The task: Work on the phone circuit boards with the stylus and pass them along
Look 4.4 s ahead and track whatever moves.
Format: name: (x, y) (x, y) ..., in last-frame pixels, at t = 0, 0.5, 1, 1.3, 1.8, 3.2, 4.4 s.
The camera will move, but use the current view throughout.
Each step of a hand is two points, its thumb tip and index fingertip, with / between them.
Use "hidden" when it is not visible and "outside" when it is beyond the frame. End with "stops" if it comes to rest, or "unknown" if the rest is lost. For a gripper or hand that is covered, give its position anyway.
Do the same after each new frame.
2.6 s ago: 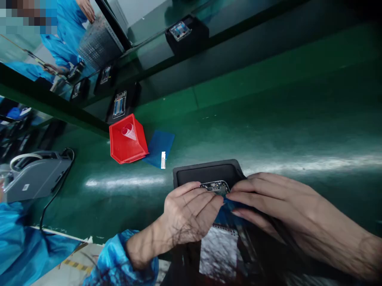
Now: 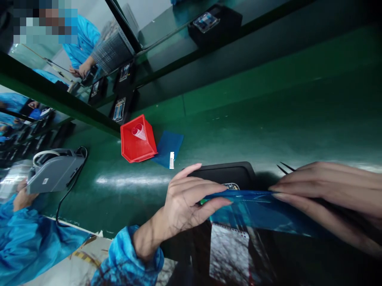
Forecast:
blue plastic film strip: (263, 210) (263, 214) (267, 211) (265, 212) (257, 199) (217, 209) (225, 226)
white and red sticker sheets: (229, 254) (229, 254) (229, 254) (229, 254) (229, 254) (229, 254) (240, 240)
black tweezers: (334, 205) (332, 204) (338, 199) (336, 199) (370, 215) (316, 237) (294, 237)
left hand: (232, 202)/(228, 193) (226, 203)/(229, 200) (221, 201)/(221, 191) (216, 200)/(220, 199) (204, 182)/(205, 167) (219, 193)/(220, 195) (233, 215)/(232, 212)
right hand: (281, 192)/(272, 199) (289, 192)/(273, 200) (292, 193)/(280, 197) (286, 194)/(275, 196) (286, 184)/(280, 188) (247, 218)/(243, 207) (252, 212)/(246, 215)

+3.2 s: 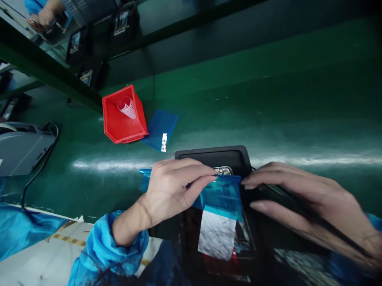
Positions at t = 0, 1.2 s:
blue plastic film strip: (212, 191) (217, 207)
white and red sticker sheets: (217, 234) (229, 218)
black tweezers: (310, 214) (285, 214)
left hand: (216, 176)/(216, 178) (225, 197)/(224, 194)
right hand: (242, 200)/(238, 189) (245, 193)/(239, 197)

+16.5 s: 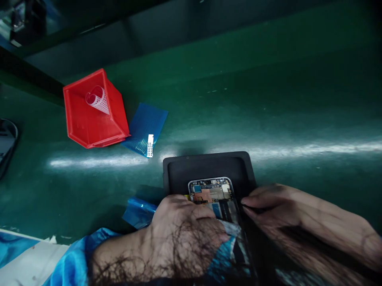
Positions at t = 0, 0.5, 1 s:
blue plastic film strip: hidden (177, 225) (203, 237)
white and red sticker sheets: hidden (197, 248) (217, 250)
black tweezers: (310, 242) (300, 231) (293, 224)
black tray with phone assembly: (215, 221) (215, 221) (246, 139)

